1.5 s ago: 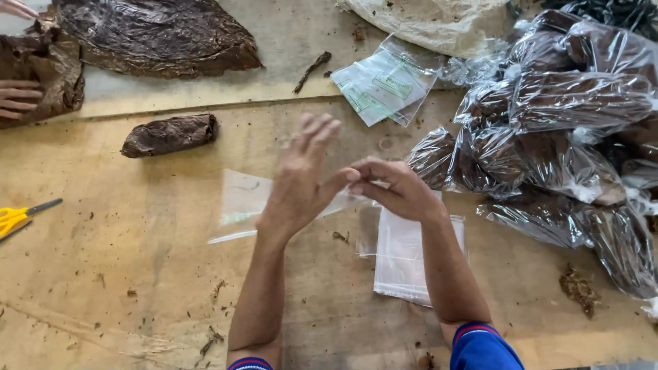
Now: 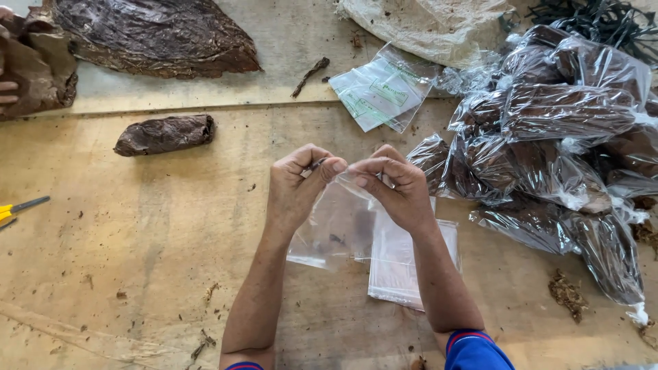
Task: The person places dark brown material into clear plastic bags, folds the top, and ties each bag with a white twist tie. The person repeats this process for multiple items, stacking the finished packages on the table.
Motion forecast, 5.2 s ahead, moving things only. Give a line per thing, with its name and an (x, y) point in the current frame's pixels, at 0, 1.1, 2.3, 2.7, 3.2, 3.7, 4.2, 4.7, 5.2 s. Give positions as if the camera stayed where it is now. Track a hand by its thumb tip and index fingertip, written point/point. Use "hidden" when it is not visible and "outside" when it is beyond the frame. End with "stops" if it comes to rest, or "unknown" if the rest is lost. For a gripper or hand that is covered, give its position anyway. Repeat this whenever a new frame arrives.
clear plastic bag: (329, 221) (322, 218) (326, 230) (315, 236) (332, 212) (326, 231) (323, 221) stops
left hand: (344, 162)/(340, 166) (338, 173)/(330, 146) (339, 176)/(337, 170) (337, 174)/(331, 170) (365, 182)/(343, 132) (356, 188)/(352, 180) (357, 165)/(345, 177) (353, 174)/(347, 165) (346, 163)/(342, 162)
right hand: (356, 176)/(356, 175) (359, 176)/(370, 175) (341, 181)/(342, 178) (347, 187)/(350, 186) (354, 175)/(363, 179) (366, 179)/(366, 193) (359, 184)/(362, 180) (364, 165)/(365, 186) (365, 178)/(361, 174)

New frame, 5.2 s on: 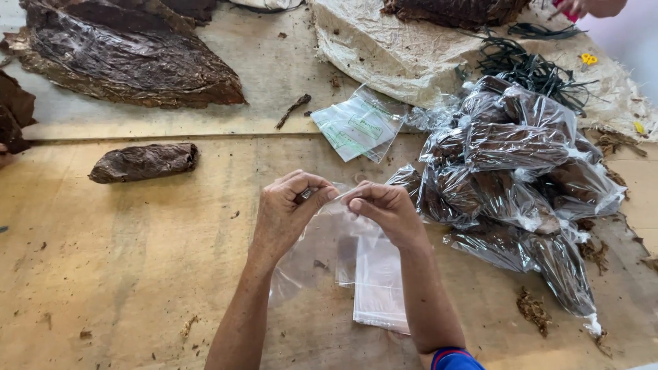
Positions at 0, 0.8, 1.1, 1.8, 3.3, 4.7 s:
clear plastic bag: (311, 247) (313, 251) (324, 259) (335, 252) (301, 218) (326, 238)
left hand: (336, 190)/(332, 190) (329, 186)/(332, 183) (331, 183)/(328, 194) (323, 210)/(317, 195) (264, 171)/(256, 169) (330, 195)/(327, 193)
right hand: (351, 206)/(347, 202) (335, 204)/(339, 201) (335, 216)/(338, 207) (347, 213)/(347, 205) (378, 177)/(386, 164) (353, 205)/(356, 204)

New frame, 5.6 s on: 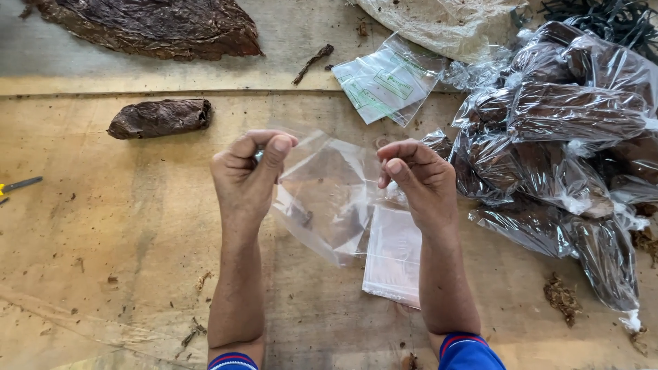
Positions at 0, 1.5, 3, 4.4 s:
clear plastic bag: (327, 197) (260, 164) (331, 207) (326, 146)
left hand: (286, 138)/(290, 137) (94, 140)/(8, 167) (359, 180)/(348, 164) (367, 164)/(358, 155)
right hand: (387, 162)/(383, 153) (326, 178)/(328, 179) (368, 185)/(373, 178) (369, 153)/(366, 151)

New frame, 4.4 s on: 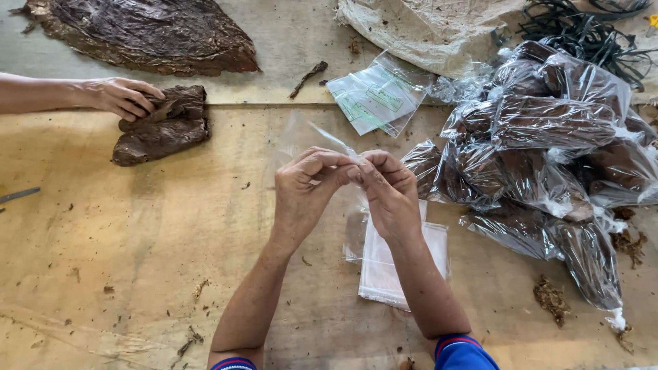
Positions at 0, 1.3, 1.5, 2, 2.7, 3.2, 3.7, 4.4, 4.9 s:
clear plastic bag: (324, 154) (349, 176) (349, 171) (349, 181) (347, 144) (319, 153) (337, 163) (334, 175) (359, 161)
rolled dark brown tobacco leaf bundle: (161, 142) (161, 142) (161, 142) (161, 142) (161, 142) (161, 142) (167, 137) (193, 151) (237, 155)
left hand: (362, 170)/(354, 162) (352, 158)/(356, 149) (359, 171)/(351, 158) (325, 171)/(325, 158) (328, 175)/(355, 137) (312, 179)/(309, 141) (144, 143)/(108, 145) (202, 158)/(176, 133) (212, 152)/(213, 144)
right hand: (363, 161)/(360, 159) (358, 155)/(368, 169) (358, 157)/(365, 172) (365, 174)/(393, 173) (364, 163)/(344, 152) (354, 163)/(340, 148) (354, 186)/(343, 171) (338, 192)/(334, 172) (305, 192)/(310, 169)

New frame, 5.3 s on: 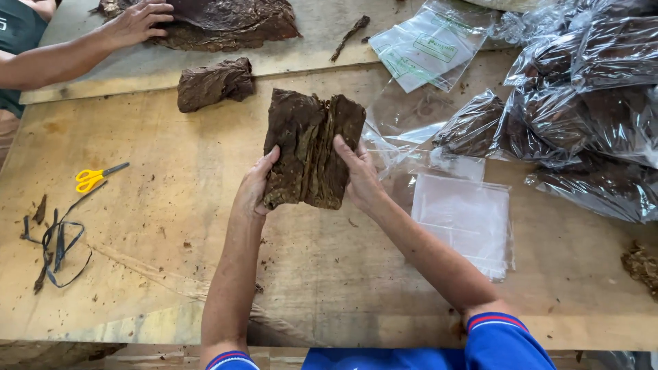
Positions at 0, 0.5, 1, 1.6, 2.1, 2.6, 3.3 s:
clear plastic bag: (403, 125) (403, 125) (403, 125) (403, 125) (403, 125) (403, 125) (377, 118)
rolled dark brown tobacco leaf bundle: (313, 149) (317, 154) (328, 154) (334, 171) (320, 175) (301, 205) (347, 197)
left hand: (280, 147)/(287, 147) (285, 153)/(291, 158) (316, 164)/(325, 156) (327, 166)/(306, 141) (332, 173)/(321, 161) (303, 199)/(305, 181) (358, 187)/(354, 166)
right hand: (342, 141)/(342, 134) (340, 137)/(344, 130) (352, 133)/(346, 125) (362, 136)/(312, 124) (364, 143)/(324, 145) (334, 180)/(340, 153) (370, 149)/(343, 135)

